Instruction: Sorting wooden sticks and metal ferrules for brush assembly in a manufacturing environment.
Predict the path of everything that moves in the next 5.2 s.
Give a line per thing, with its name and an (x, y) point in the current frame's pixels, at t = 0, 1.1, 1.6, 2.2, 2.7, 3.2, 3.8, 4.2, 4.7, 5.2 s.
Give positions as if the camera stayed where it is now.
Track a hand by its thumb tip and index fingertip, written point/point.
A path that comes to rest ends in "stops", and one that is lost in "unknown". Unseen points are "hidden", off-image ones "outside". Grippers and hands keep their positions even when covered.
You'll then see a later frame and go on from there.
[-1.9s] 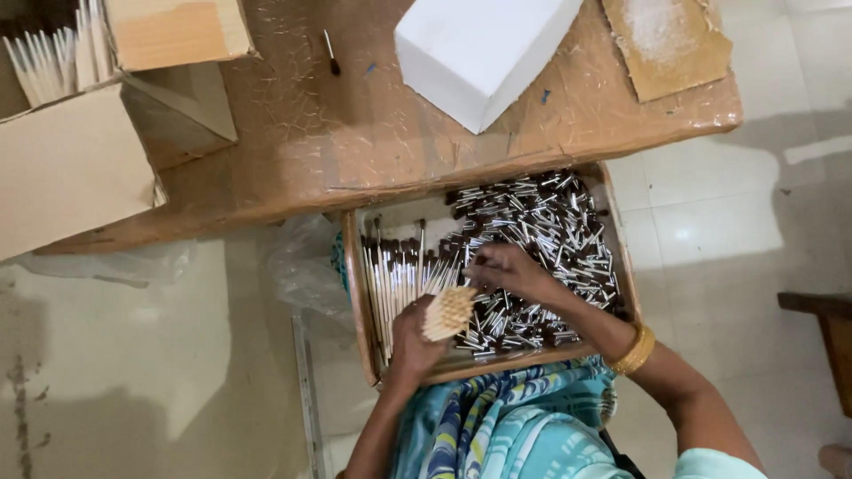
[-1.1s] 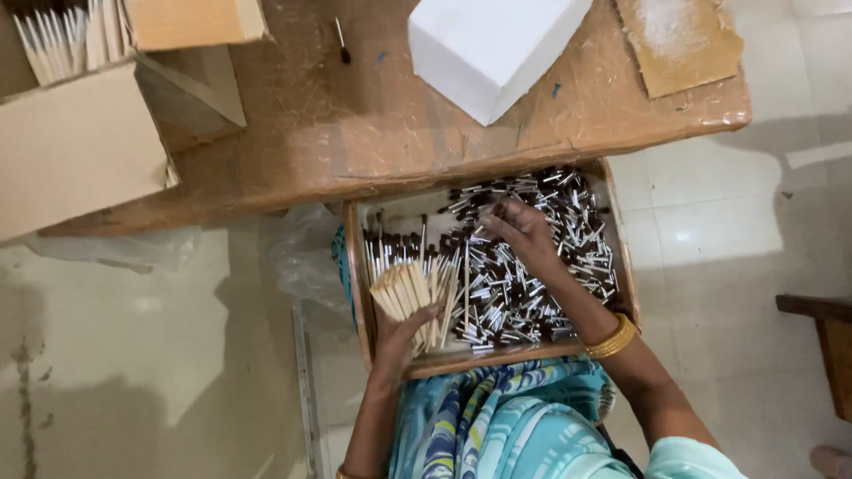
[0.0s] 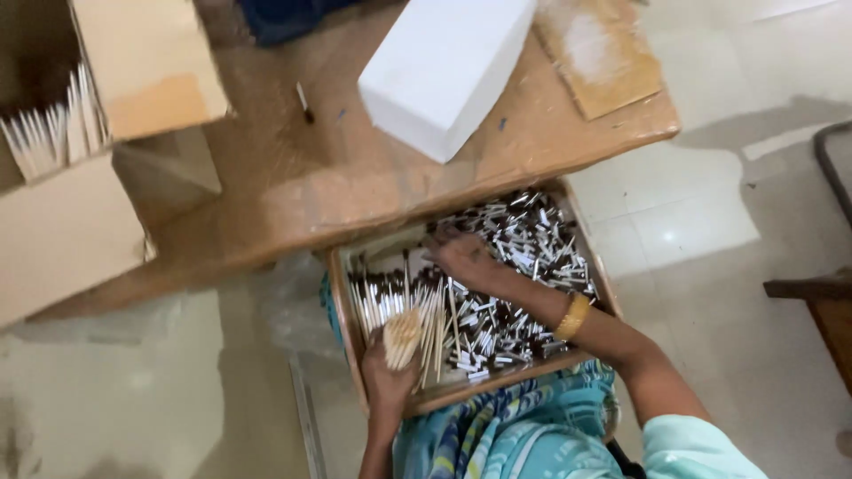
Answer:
bundle of wooden sticks: (402, 339) (392, 359) (372, 362) (370, 347) (392, 326) (419, 332) (388, 363) (392, 361) (401, 332) (433, 325)
wooden brush handle: hidden hidden hidden hidden (425, 335) (435, 309) hidden hidden hidden hidden
wooden brush handle: hidden hidden hidden hidden hidden hidden hidden hidden (435, 332) (452, 299)
left hand: (416, 348)/(388, 329) (418, 376)/(411, 365) (394, 372)/(377, 349) (403, 353)/(389, 335) (424, 341)/(419, 326) (430, 341)/(415, 318) (415, 372)/(402, 365) (418, 370)/(408, 360) (436, 342)/(425, 329) (446, 336)/(434, 318)
right hand: (435, 260)/(431, 255) (423, 250)/(426, 244) (446, 252)/(443, 246) (439, 266)/(434, 268) (444, 263)/(441, 269) (437, 280)/(441, 287) (416, 256)/(422, 256) (429, 243)/(426, 229) (452, 276)/(447, 279) (452, 285)/(454, 289)

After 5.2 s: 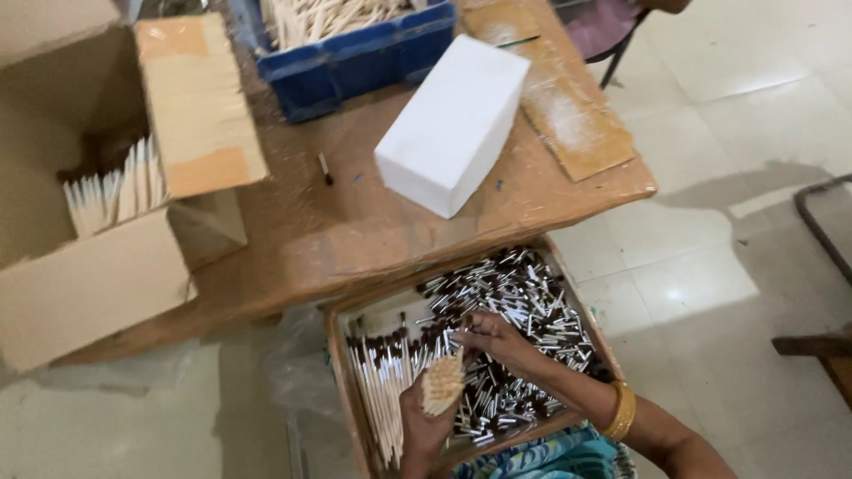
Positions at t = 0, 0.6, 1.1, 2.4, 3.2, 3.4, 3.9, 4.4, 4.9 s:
bundle of wooden sticks: (442, 385) (395, 415) (388, 416) (397, 375) (385, 405) (383, 407) (394, 378) (406, 383) (376, 417)
left hand: (456, 395)/(443, 377) (420, 420)/(409, 412) (417, 419)/(393, 408) (430, 387)/(429, 371) (411, 418)/(398, 410) (413, 415)/(399, 407) (421, 391)/(407, 370) (436, 396)/(429, 376) (400, 421)/(388, 408)
right hand: (458, 342)/(461, 347) (425, 324)/(432, 325) (441, 274)/(438, 269) (447, 318)/(444, 324) (426, 304)/(426, 301) (429, 298)/(426, 283) (445, 315)/(439, 319) (441, 337)/(442, 342) (419, 309)/(411, 302)

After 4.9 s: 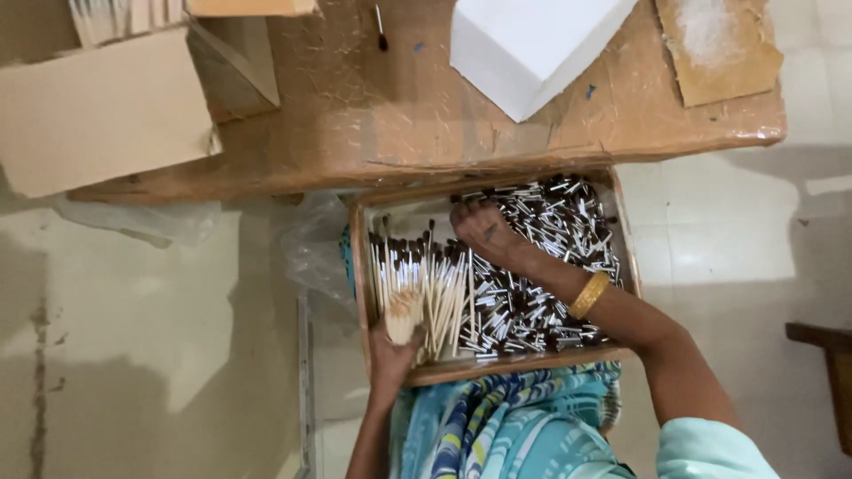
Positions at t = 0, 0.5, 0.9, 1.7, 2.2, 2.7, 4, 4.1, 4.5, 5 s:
bundle of wooden sticks: (403, 314) (411, 292) (424, 293) (402, 307) (428, 286) (451, 314) (429, 290) (442, 302) (422, 299) (412, 319)
wooden brush handle: hidden (443, 305) (461, 286) hidden hidden hidden hidden hidden hidden hidden
left hand: (426, 324)/(417, 309) (445, 303)/(441, 291) (458, 303)/(449, 289) (426, 324)/(416, 314) (458, 298)/(458, 289) (456, 313)/(444, 297) (465, 306)/(445, 286) (467, 307)/(454, 287) (447, 311)/(447, 301) (434, 323)/(427, 312)
right hand: (470, 220)/(463, 211) (475, 234)/(469, 237) (473, 255)/(472, 259) (476, 206)/(469, 194) (495, 237)/(490, 238) (467, 255)/(468, 260) (485, 261)/(481, 263) (481, 265)/(479, 269) (470, 262)/(468, 264) (469, 218)/(477, 221)

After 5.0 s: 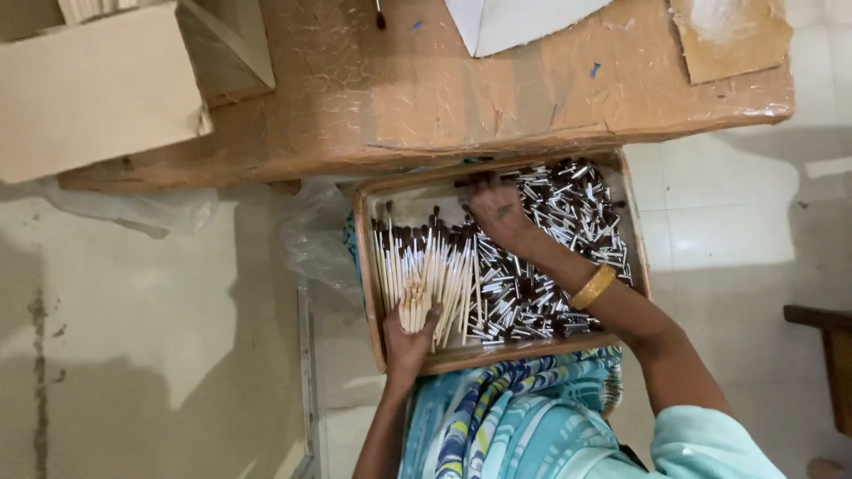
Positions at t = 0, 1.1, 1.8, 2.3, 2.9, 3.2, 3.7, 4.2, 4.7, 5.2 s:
bundle of wooden sticks: (415, 307) (438, 283) (401, 297) (401, 304) (399, 295) (400, 278) (426, 271) (421, 289) (393, 313) (395, 296)
left hand: (438, 311)/(431, 300) (472, 288)/(465, 282) (427, 305)/(393, 283) (428, 308)/(423, 299) (428, 299)/(418, 286) (434, 286)/(422, 270) (458, 284)/(457, 272) (443, 298)/(429, 279) (420, 311)/(404, 298) (422, 299)/(417, 293)
right hand: (472, 204)/(480, 206) (481, 249)/(481, 253) outside (486, 230)/(493, 215) (475, 207)/(465, 193) (478, 202)/(467, 191) (486, 224)/(484, 229) (490, 209)/(489, 207) (476, 200)/(464, 188) (474, 202)/(465, 188)

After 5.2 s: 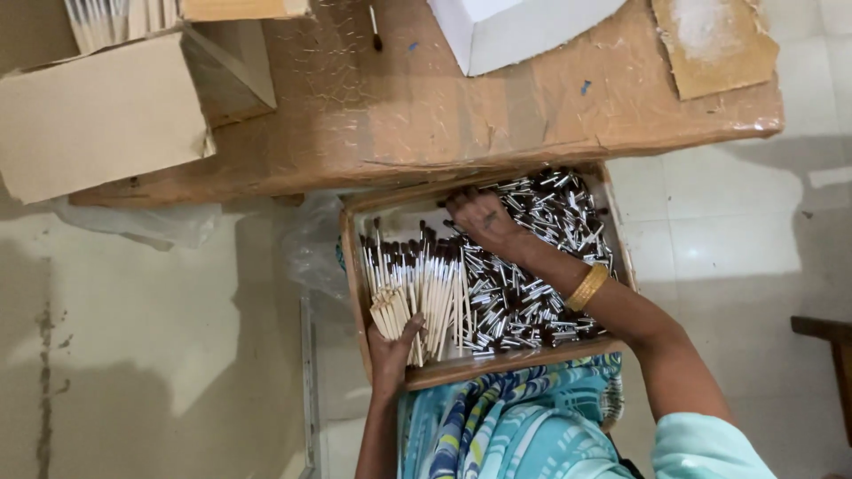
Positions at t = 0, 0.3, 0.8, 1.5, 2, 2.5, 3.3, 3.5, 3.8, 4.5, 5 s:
bundle of wooden sticks: (391, 314) (396, 294) (419, 294) (401, 298) (406, 294) (425, 309) (406, 290) (410, 289) (451, 312) (412, 298) (423, 286)
wooden brush handle: hidden hidden hidden hidden hidden hidden (440, 300) (444, 296) (463, 278) hidden hidden
left hand: (418, 315)/(413, 309) (428, 302)/(424, 290) (453, 300)/(449, 292) (428, 305)/(420, 290) (440, 302)/(436, 292) (434, 316)/(426, 297) (440, 295)/(440, 287) (444, 295)/(444, 289) (450, 309)/(443, 295) (439, 299)/(432, 285) (452, 295)/(449, 286)
right hand: (467, 216)/(458, 204) (458, 228)/(454, 224) (467, 253)/(466, 259) (449, 223)/(444, 223) (462, 239)/(458, 243) (467, 243)/(463, 242) (474, 226)/(467, 227) (474, 236)/(470, 239) (469, 251)/(470, 259) (472, 222)/(474, 216) (479, 236)/(474, 239)

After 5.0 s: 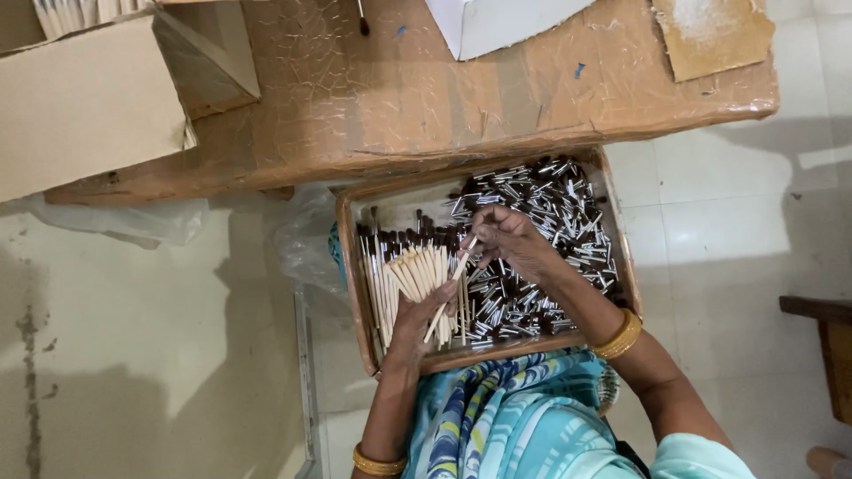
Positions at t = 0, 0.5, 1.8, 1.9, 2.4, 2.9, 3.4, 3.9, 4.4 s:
bundle of wooden sticks: (422, 277) (422, 280) (414, 291) (436, 302) (393, 313) (393, 315) (394, 288) (413, 287) (424, 308)
wooden brush handle: (447, 293) (460, 273) hidden hidden hidden hidden hidden hidden hidden
left hand: (452, 286)/(449, 276) (459, 288)/(450, 278) (450, 297)/(444, 288) (451, 299)/(444, 286) (418, 315)/(413, 309) (415, 320)/(412, 312) (424, 293)/(422, 283) (445, 295)/(447, 285) (427, 316)/(421, 300)
right hand: (481, 227)/(475, 230) (474, 242)/(474, 245) (465, 246)/(465, 247) (462, 246)/(464, 249) (476, 227)/(473, 222) (460, 212)/(458, 210) (454, 211)/(455, 204) (474, 236)/(470, 238) (466, 233)/(464, 229)

